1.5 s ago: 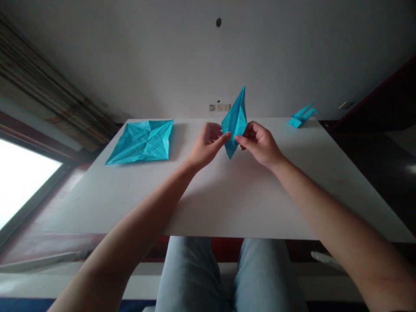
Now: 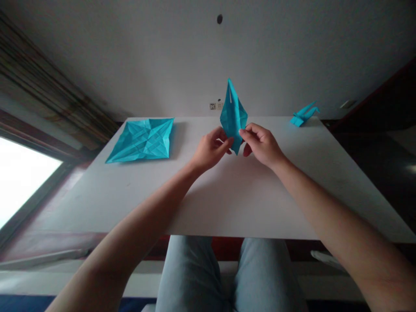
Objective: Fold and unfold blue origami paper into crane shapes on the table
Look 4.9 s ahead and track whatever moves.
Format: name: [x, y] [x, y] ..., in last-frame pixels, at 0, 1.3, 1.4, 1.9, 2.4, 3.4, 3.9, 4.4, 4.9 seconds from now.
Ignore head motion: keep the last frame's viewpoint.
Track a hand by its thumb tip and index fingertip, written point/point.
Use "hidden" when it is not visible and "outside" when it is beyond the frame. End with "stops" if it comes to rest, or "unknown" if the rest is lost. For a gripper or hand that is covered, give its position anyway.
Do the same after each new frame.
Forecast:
creased blue origami paper: [233, 117] [234, 128] [235, 129] [235, 132] [230, 134] [230, 139] [229, 141] [230, 156] [235, 131]
left hand: [240, 139]/[224, 143] [229, 129]/[222, 124] [230, 129]/[226, 130] [231, 137]/[227, 125] [234, 141]/[220, 122] [232, 120]/[219, 126] [228, 120]/[216, 128] [231, 133]/[222, 138] [237, 141]/[232, 127]
right hand: [232, 130]/[244, 140] [230, 141]/[238, 126] [232, 139]/[240, 125] [236, 133]/[244, 121] [230, 142]/[234, 125] [226, 147]/[234, 146] [228, 146]/[230, 131] [229, 162]/[232, 158] [239, 132]/[248, 132]

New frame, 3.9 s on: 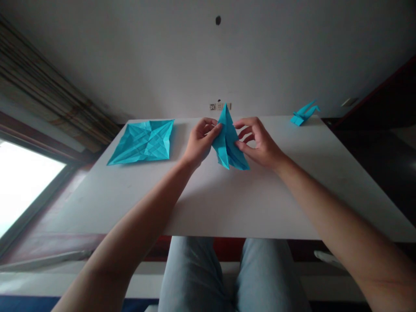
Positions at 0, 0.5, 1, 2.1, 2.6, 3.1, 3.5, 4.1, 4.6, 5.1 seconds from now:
creased blue origami paper: [229, 141] [230, 156] [234, 131] [231, 120] [232, 120] [233, 120] [241, 115] [243, 122] [243, 128] [241, 132]
left hand: [227, 120]/[216, 129] [231, 133]/[222, 139] [237, 141]/[232, 128] [217, 119]/[211, 125] [227, 121]/[215, 129] [223, 114]/[211, 129] [235, 123]/[217, 123] [232, 132]/[217, 128] [238, 125]/[217, 133] [231, 124]/[218, 128]
right hand: [228, 146]/[230, 132] [229, 163]/[232, 158] [239, 133]/[248, 132] [237, 138]/[240, 132] [236, 136]/[239, 130] [238, 135]/[244, 127] [239, 135]/[246, 126] [239, 139]/[248, 133] [239, 142]/[243, 136] [242, 140]/[249, 138]

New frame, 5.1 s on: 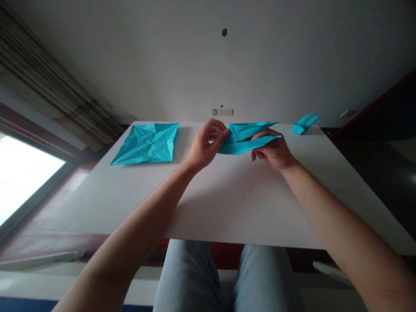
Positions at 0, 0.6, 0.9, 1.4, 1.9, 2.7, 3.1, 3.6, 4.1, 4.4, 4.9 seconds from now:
creased blue origami paper: [244, 139] [247, 139] [246, 139] [243, 138] [245, 136] [247, 131] [240, 132] [233, 129] [234, 124] [233, 131] [224, 133]
left hand: [235, 130]/[222, 134] [236, 151]/[232, 139] [230, 148]/[231, 133] [229, 149]/[230, 132] [228, 142]/[227, 130] [225, 136]/[225, 138] [217, 131]/[220, 127] [214, 122]/[215, 112] [208, 122]/[204, 118] [218, 137]/[216, 116] [210, 115]/[203, 131]
right hand: [245, 146]/[252, 145] [247, 145]/[251, 144] [246, 148]/[249, 146] [243, 147]/[245, 144] [245, 140]/[253, 140] [247, 131]/[259, 131] [243, 137]/[255, 131] [246, 138]/[254, 137] [249, 137]/[249, 137] [243, 147]/[240, 150] [246, 148]/[237, 154]

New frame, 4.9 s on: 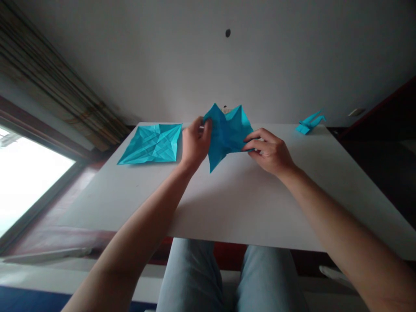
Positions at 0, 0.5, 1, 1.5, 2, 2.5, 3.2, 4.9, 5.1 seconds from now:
creased blue origami paper: [227, 133] [222, 123] [229, 132] [245, 134] [235, 144] [233, 146] [253, 134] [241, 140] [240, 144]
left hand: [213, 116]/[206, 131] [188, 106]/[190, 127] [207, 107]/[205, 124] [226, 127]/[224, 119] unknown
right hand: [249, 149]/[240, 154] [247, 136]/[249, 139] [237, 153]/[239, 147] [245, 134]/[251, 138] [251, 131]/[249, 134] [249, 136]/[253, 140] [246, 132]/[257, 136] [253, 137]/[254, 121] [251, 142]/[251, 129]

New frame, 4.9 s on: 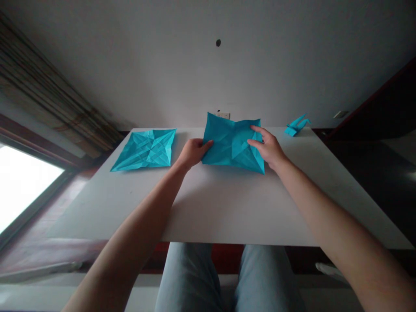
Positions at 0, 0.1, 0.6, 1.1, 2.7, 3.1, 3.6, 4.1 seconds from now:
creased blue origami paper: [233, 143] [232, 147] [227, 166] [219, 165] [149, 150] stops
small blue origami crane: [294, 127] [294, 127] [294, 127] [294, 127] [294, 127] [294, 127] [293, 129] [285, 122]
left hand: [212, 141]/[206, 152] [206, 147]/[203, 146] [239, 180]/[232, 152] [230, 174]/[215, 149] [121, 141]/[110, 141] [216, 142]/[216, 135] [235, 155]/[237, 149] [245, 151]/[236, 141]
right hand: [245, 140]/[245, 125] [243, 145]/[243, 132] [237, 156]/[233, 148] [222, 171]/[214, 157] [242, 146]/[243, 144] [244, 145]/[247, 144] [287, 134]/[294, 123] [284, 118]/[278, 122]

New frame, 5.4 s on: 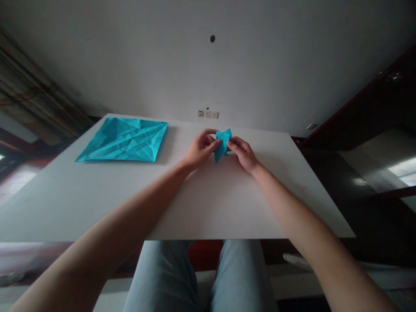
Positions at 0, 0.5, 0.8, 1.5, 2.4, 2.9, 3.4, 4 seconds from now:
small blue origami crane: [222, 144] [220, 145] [216, 141] [224, 144] [222, 144] [223, 145] [225, 137] [222, 136]
left hand: [223, 141]/[217, 138] [221, 136]/[212, 140] [216, 132]/[208, 128] [228, 150]/[222, 137] [225, 138]/[214, 152] [219, 130]/[217, 130] [231, 149]/[222, 135] [223, 130]/[218, 135]
right hand: [224, 140]/[227, 147] [223, 141]/[226, 146] [220, 146]/[224, 148] [227, 141]/[230, 147] [220, 156]/[230, 135] [222, 140]/[227, 148] [230, 131]/[230, 144] [222, 141]/[232, 136]

